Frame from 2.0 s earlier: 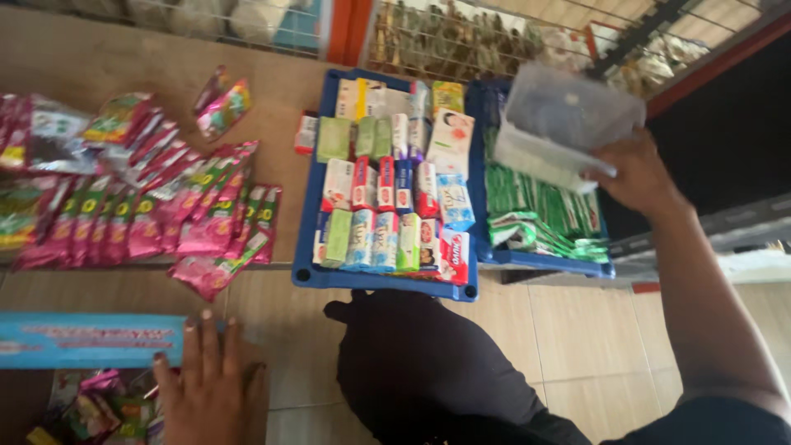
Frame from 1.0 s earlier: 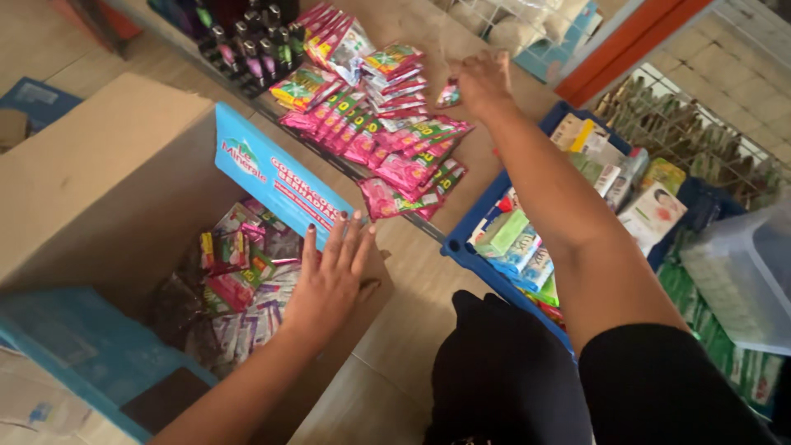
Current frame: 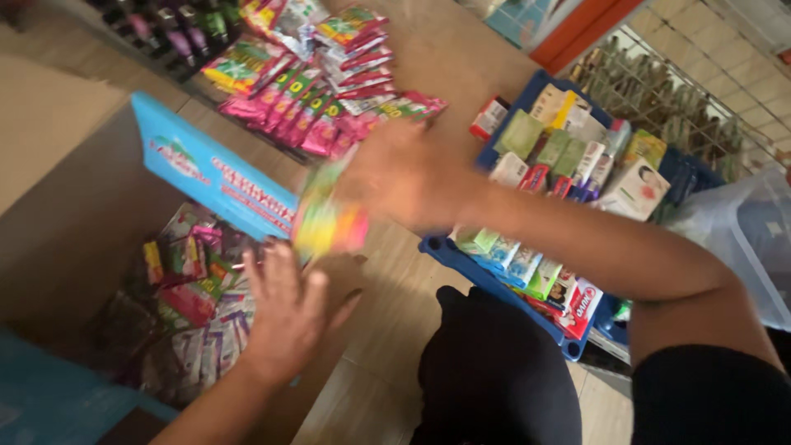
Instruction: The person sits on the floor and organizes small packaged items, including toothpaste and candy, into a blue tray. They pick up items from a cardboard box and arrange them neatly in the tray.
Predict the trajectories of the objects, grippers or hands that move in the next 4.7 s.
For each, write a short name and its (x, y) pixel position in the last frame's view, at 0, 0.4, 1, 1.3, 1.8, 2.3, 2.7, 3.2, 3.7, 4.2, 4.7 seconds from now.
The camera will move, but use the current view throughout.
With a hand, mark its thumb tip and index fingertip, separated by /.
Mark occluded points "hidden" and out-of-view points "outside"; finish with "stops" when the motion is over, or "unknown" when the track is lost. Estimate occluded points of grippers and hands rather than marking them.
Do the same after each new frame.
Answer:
pink and yellow detergent sachets: (329, 210) (344, 255) (344, 257) (337, 257) (345, 267) (346, 265) (355, 275) (376, 123) (322, 18) (314, 33) (314, 33)
red and white soap box: (489, 119) (480, 130) (531, 92) (570, 117) (573, 158) (587, 211) (595, 206) stops
pink and green sachet strip: (364, 194) (364, 194) (364, 194) (364, 194) (364, 194) (364, 194) (364, 194) (364, 194) (364, 194) (345, 195) (377, 163)
left hand: (353, 293)/(324, 256) (322, 292)/(333, 263) (323, 295)/(336, 264) (312, 286)/(321, 259) (320, 292)/(329, 264) (320, 293)/(330, 267) (336, 290)/(337, 269) (331, 294)/(300, 238) (358, 300)/(327, 236) stops
right hand: (370, 202)/(355, 193) (453, 125)/(456, 105) (528, 105)/(538, 56) (555, 137)/(589, 83) (571, 188)/(614, 138) (580, 249)/(614, 207) (432, 294)/(420, 219) (378, 130)/(373, 105) (353, 9)/outside (357, 220)/(329, 173) (403, 215)/(390, 211)

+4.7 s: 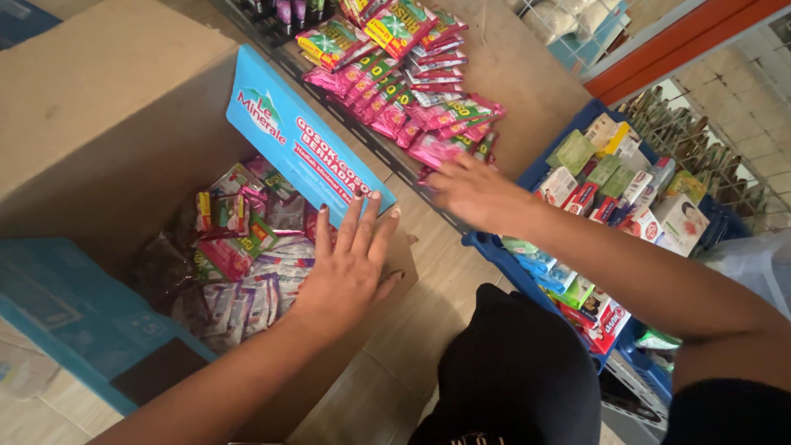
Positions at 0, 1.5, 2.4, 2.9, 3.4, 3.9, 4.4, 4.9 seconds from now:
pink and green sachet strip: (439, 153) (458, 181) stops
pink and yellow silver-backed sachet strip: (222, 213) (222, 213) (237, 222) (247, 228) (301, 210) (302, 190) (321, 171) (307, 186)
left hand: (399, 277)/(390, 211) (185, 195)/(163, 192) (159, 165)/(145, 176) (191, 164)/(198, 170) (266, 204)/(285, 203) (259, 206)/(275, 198) (261, 210)/(254, 173) (285, 217)/(290, 204)
right hand: (453, 207)/(440, 201) (275, 232)/(253, 207) (214, 219)/(217, 206) (249, 223)/(236, 206) (321, 164)/(310, 147) (353, 145)/(346, 131) (348, 147)/(344, 129) (358, 138)/(352, 112)

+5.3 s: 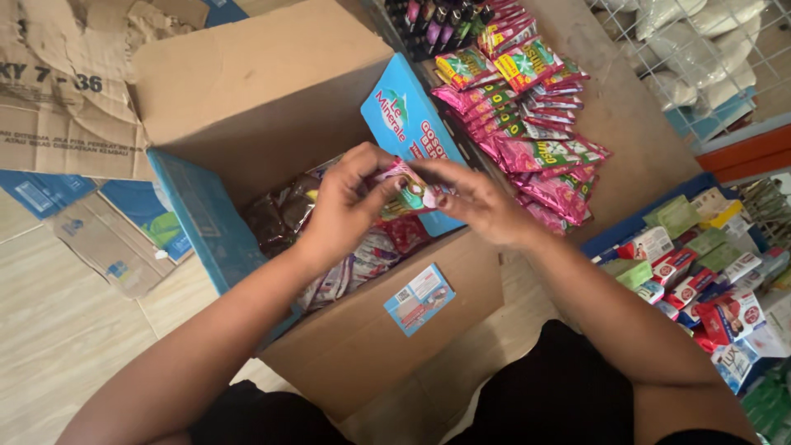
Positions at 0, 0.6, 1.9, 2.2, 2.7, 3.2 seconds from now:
pink and yellow silver-backed sachet strip: (408, 185) (447, 147) (418, 145) (480, 56) (476, 56) (469, 67)
left hand: (398, 183)/(396, 173) (412, 210)/(409, 191) (362, 169)/(349, 139) (341, 172)/(334, 150) (349, 171)/(345, 152) (305, 197)/(289, 183)
right hand: (432, 207)/(419, 166) (469, 153)/(464, 134) (434, 138)/(422, 129) (490, 51)/(483, 53) (480, 88)/(506, 53) (352, 213)/(346, 196)

